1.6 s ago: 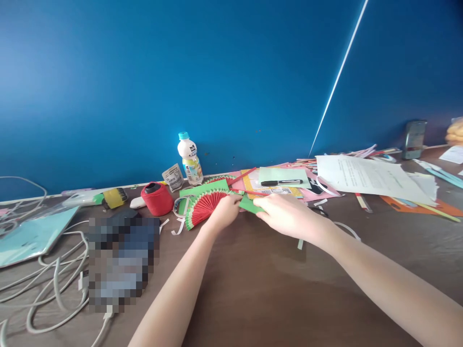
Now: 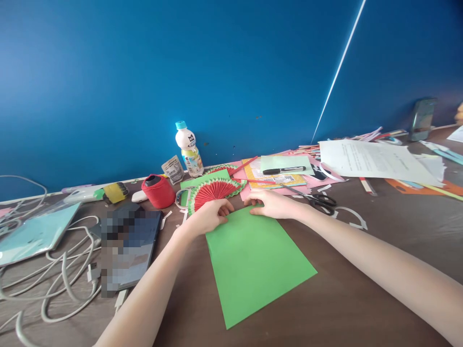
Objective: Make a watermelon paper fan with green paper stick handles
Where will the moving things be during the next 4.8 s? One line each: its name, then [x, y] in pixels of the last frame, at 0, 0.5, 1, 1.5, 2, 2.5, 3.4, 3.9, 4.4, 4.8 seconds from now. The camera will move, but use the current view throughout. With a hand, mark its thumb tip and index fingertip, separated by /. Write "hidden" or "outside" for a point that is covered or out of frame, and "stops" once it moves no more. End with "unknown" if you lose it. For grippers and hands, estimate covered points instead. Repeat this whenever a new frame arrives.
green paper sheet: [253, 260] [252, 261] [253, 262] [259, 265] [264, 268] [263, 262] stops
left hand: [226, 221]/[233, 214] [234, 206]/[231, 215] [223, 216]/[230, 218] [223, 219]/[229, 222] [227, 221]/[234, 222] [234, 223]/[237, 221] [236, 223]/[236, 224] [233, 221]/[238, 222] [233, 223]/[236, 222] [232, 222]/[234, 225]
right hand: [252, 212]/[247, 208] [249, 210]/[242, 211] [252, 211]/[246, 215] [254, 210]/[246, 214] [262, 212]/[249, 217] [264, 211]/[251, 216] [265, 212]/[252, 218] [266, 212]/[256, 217] [273, 214]/[266, 219] [279, 213]/[269, 217]

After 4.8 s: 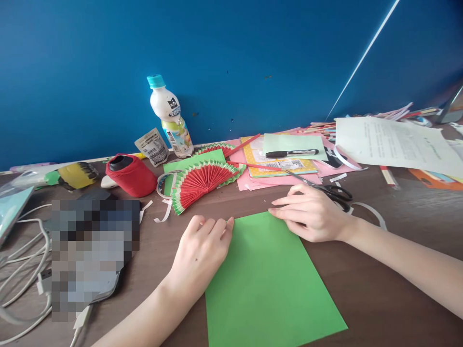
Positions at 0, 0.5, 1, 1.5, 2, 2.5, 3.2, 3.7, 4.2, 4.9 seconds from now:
green paper sheet: [264, 279] [264, 280] [263, 278] [267, 277] [262, 279] [260, 278] [255, 274] [253, 276] [254, 275] [259, 277]
left hand: [225, 227]/[228, 228] [216, 246]/[230, 224] [199, 234]/[209, 239] [213, 233]/[212, 231] [207, 229]/[213, 231] [204, 225]/[221, 225] [208, 225]/[213, 232] [207, 238]/[217, 221] [225, 243]/[231, 218] [241, 244]/[242, 219]
right hand: [286, 214]/[273, 217] [280, 209]/[275, 217] [266, 211]/[273, 212] [265, 211]/[267, 213] [267, 213]/[262, 214] [270, 210]/[262, 215] [277, 210]/[267, 219] [281, 214]/[267, 220] [283, 211]/[280, 224] [256, 230]/[245, 217]

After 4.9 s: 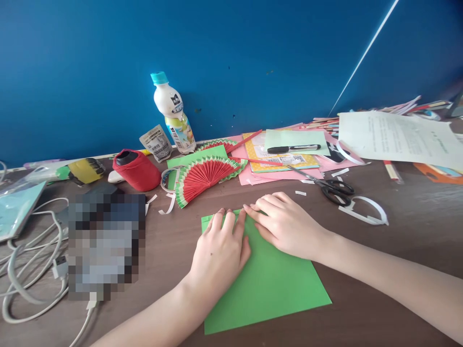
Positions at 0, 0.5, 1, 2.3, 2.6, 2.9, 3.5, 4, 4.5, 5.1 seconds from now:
green paper sheet: [259, 265] [259, 264] [265, 266] [250, 257] [249, 255] [248, 253] [247, 254] [258, 256] [257, 253] [256, 251]
left hand: [241, 234]/[243, 211] [224, 216]/[221, 224] [227, 220]/[227, 219] [212, 213]/[214, 220] [205, 215]/[217, 213] [197, 209]/[205, 214] [215, 211]/[209, 219] [220, 216]/[220, 218] [212, 212]/[219, 218] [205, 221]/[216, 227]
right hand: [257, 221]/[246, 209] [285, 211]/[293, 224] [272, 205]/[268, 205] [271, 208]/[269, 213] [273, 206]/[273, 212] [273, 205]/[274, 213] [271, 207]/[270, 206] [277, 206]/[272, 206] [273, 200]/[270, 207] [277, 201]/[266, 209]

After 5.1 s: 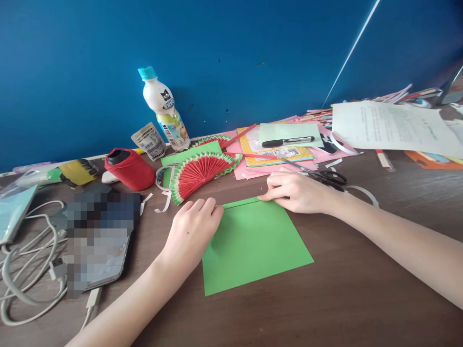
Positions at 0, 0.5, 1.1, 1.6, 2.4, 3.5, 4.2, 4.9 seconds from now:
green paper sheet: [250, 243] [251, 240] [253, 239] [254, 238] [254, 237] [255, 236] [257, 238] [254, 234]
left hand: [199, 216]/[211, 222] [215, 210]/[211, 219] [211, 207]/[213, 214] [212, 207]/[219, 211] [214, 215]/[216, 221] [219, 212]/[219, 221] [223, 215]/[224, 217] [220, 213]/[224, 217]
right hand: [270, 194]/[260, 202] [270, 194]/[260, 200] [263, 194]/[263, 194] [268, 193]/[268, 196] [274, 193]/[271, 200] [268, 194]/[266, 202] [265, 197]/[275, 200] [269, 195]/[265, 199]

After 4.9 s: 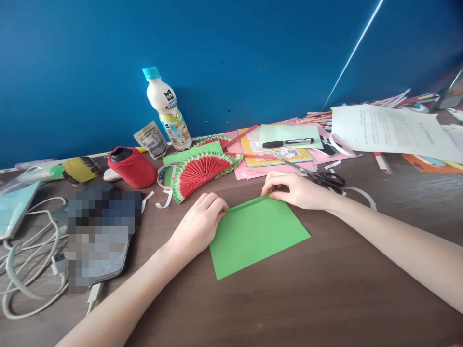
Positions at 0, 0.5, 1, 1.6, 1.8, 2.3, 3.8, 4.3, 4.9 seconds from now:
green paper sheet: [254, 232] [254, 233] [254, 233] [252, 236] [253, 234] [254, 231] [249, 240] stops
left hand: [221, 211]/[225, 215] [215, 221]/[222, 232] [214, 226]/[235, 211] [235, 235]/[236, 210] [231, 233]/[236, 209] [235, 234]/[235, 210] [220, 216]/[227, 222] [221, 216]/[228, 225] [210, 223]/[230, 229]
right hand: [269, 194]/[265, 198] [275, 195]/[270, 206] [278, 199]/[269, 209] [250, 220]/[239, 209] [258, 209]/[250, 205] [288, 200]/[291, 209] [262, 210]/[264, 216] [263, 210]/[267, 220] [267, 213]/[263, 223]

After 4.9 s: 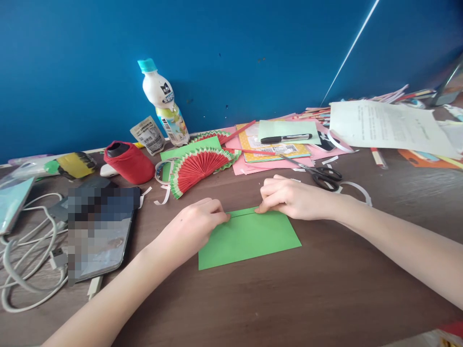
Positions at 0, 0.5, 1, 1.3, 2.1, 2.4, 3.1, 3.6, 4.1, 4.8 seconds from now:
green paper sheet: [247, 236] [247, 236] [247, 236] [247, 235] [245, 229] [245, 228] [246, 222] [247, 222] [246, 217] [246, 222]
left hand: [208, 217]/[228, 223] [213, 218]/[221, 222] [223, 216]/[221, 217] [223, 215]/[225, 216] [224, 212]/[223, 221] [220, 212]/[226, 214] [211, 218]/[226, 225] [226, 213]/[231, 215] [221, 209]/[227, 215] [243, 234]/[239, 218]
right hand: [264, 207]/[260, 217] [267, 211]/[260, 215] [259, 210]/[271, 209] [259, 206]/[260, 206] [262, 202]/[267, 213] [262, 205]/[265, 212] [261, 200]/[262, 209] [259, 204]/[255, 204] [260, 201]/[259, 209] [250, 221]/[243, 210]

